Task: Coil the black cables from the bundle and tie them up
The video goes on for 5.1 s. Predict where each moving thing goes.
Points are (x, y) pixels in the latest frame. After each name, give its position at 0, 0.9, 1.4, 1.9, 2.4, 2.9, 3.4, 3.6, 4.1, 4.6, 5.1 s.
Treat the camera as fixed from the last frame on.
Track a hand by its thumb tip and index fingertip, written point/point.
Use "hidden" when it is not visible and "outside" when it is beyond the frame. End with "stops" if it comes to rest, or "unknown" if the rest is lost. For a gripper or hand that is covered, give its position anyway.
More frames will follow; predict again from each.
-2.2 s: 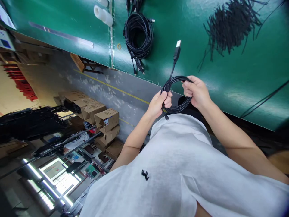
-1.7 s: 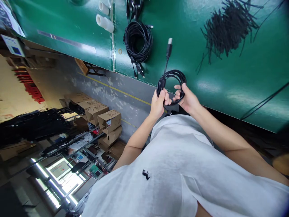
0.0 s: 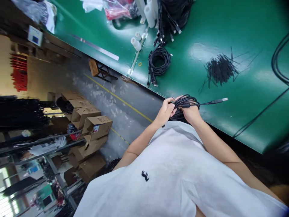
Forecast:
black USB cable: (184, 105) (162, 125) (165, 123) (166, 105) (171, 110) (171, 119) (184, 100) (194, 99) (189, 88) (160, 57) (161, 59)
black twist tie: hidden hidden hidden hidden (171, 97) (178, 102) (185, 108) (190, 111) hidden hidden hidden
left hand: (176, 103)/(176, 102) (170, 119)/(170, 120) (171, 116)/(174, 113) (170, 107)/(171, 105) (174, 105)/(174, 105) (174, 109)/(174, 108) (184, 109)/(185, 101) (191, 112)/(191, 106) (183, 97)/(185, 98) (155, 63)/(159, 65) (156, 68)/(155, 59)
right hand: (176, 102)/(178, 103) (167, 120)/(169, 118) (171, 114)/(173, 114) (169, 110)/(171, 110) (173, 105)/(174, 106) (173, 109)/(174, 111) (181, 104)/(188, 110) (188, 109)/(193, 114) (195, 100)/(193, 106) (154, 74)/(157, 67) (156, 75)/(156, 72)

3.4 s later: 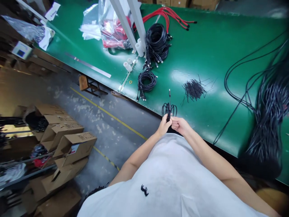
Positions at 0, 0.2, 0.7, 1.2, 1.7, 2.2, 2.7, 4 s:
black USB cable: (169, 113) (176, 112) (171, 104) (149, 80) (150, 82) (149, 84) (149, 80) (149, 80)
left hand: (170, 120)/(170, 114) (176, 123)/(176, 118) (168, 110)/(170, 111) (143, 82)/(147, 84) (144, 86)/(144, 79) (141, 85)/(146, 82) (162, 112)/(166, 111) (179, 152)/(182, 149)
right hand: (167, 116)/(173, 121) (173, 120)/(178, 124) (178, 113)/(178, 118) (143, 91)/(146, 85) (145, 92)/(145, 90) (144, 94)/(144, 89) (201, 142)/(200, 142) (256, 141)/(254, 143)

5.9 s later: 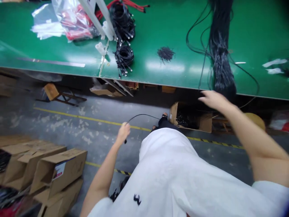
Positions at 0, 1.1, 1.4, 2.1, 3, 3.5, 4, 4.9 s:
black USB cable: (144, 115) (158, 106) (136, 107) (135, 107) (157, 116) (139, 100) (144, 104) (140, 110)
left hand: (129, 126)/(130, 129) (153, 103)/(158, 107) (126, 98)/(130, 93) (123, 99)/(128, 95) (147, 106)/(155, 103) (119, 99)/(126, 99) (151, 101)/(154, 105) (131, 103)/(136, 99)

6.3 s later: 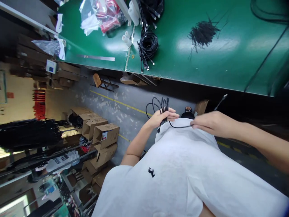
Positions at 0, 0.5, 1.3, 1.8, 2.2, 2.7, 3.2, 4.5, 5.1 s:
black USB cable: (159, 110) (159, 112) (170, 122) (167, 120) (167, 111) (159, 112) (162, 112) (181, 80) (176, 83)
left hand: (169, 111)/(174, 112) (141, 106)/(148, 103) (175, 128)/(178, 132) (159, 121)/(162, 122) (153, 107)/(158, 112) (149, 111)/(154, 117) (151, 113)/(156, 118) (181, 71)/(182, 82) (176, 83)/(174, 88)
right hand: (193, 128)/(191, 129) (220, 101)/(222, 103) (177, 118)/(169, 115) (171, 116)/(175, 114) (172, 106)/(175, 110) (166, 104)/(168, 112) (164, 106)/(163, 106) (180, 76)/(182, 81) (178, 80)/(177, 83)

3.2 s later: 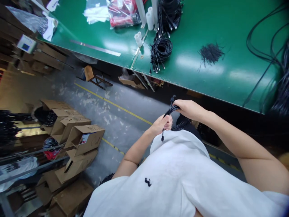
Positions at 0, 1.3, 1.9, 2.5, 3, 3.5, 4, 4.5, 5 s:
black USB cable: (176, 116) (197, 87) (188, 90) (190, 80) (203, 72) (188, 72) (190, 84) (183, 78) (191, 70)
black twist tie: hidden hidden hidden (217, 54) (200, 77) (188, 77) hidden hidden hidden
left hand: (168, 115)/(169, 122) (203, 78)/(199, 89) (190, 90)/(187, 94) (188, 82)/(187, 87) (201, 74)/(199, 78) (188, 76)/(187, 73) (193, 81)/(190, 86) (188, 79)/(191, 71) (188, 79)/(184, 72)
right hand: (175, 110)/(175, 110) (195, 84)/(195, 89) (191, 87)/(188, 90) (220, 55)/(224, 55) (198, 78)/(196, 81) (192, 76)/(189, 80) (192, 82)/(193, 84) (189, 75)/(190, 77) (190, 73)/(190, 76)

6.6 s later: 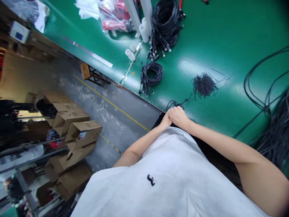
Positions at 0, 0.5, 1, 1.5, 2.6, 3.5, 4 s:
black USB cable: (173, 107) (171, 100) (176, 68) (158, 76) (145, 54) (134, 65) (163, 75)
left hand: (172, 115)/(175, 114) (159, 101)/(165, 101) (169, 86)/(171, 85) (148, 82)/(154, 83) (135, 63)/(136, 59) (131, 70)/(135, 71) (154, 68)/(158, 68)
right hand: (172, 113)/(171, 115) (161, 107)/(163, 111) (183, 97)/(184, 96) (161, 81)/(166, 79) (168, 101)/(165, 101) (154, 86)/(156, 81) (165, 77)/(167, 73)

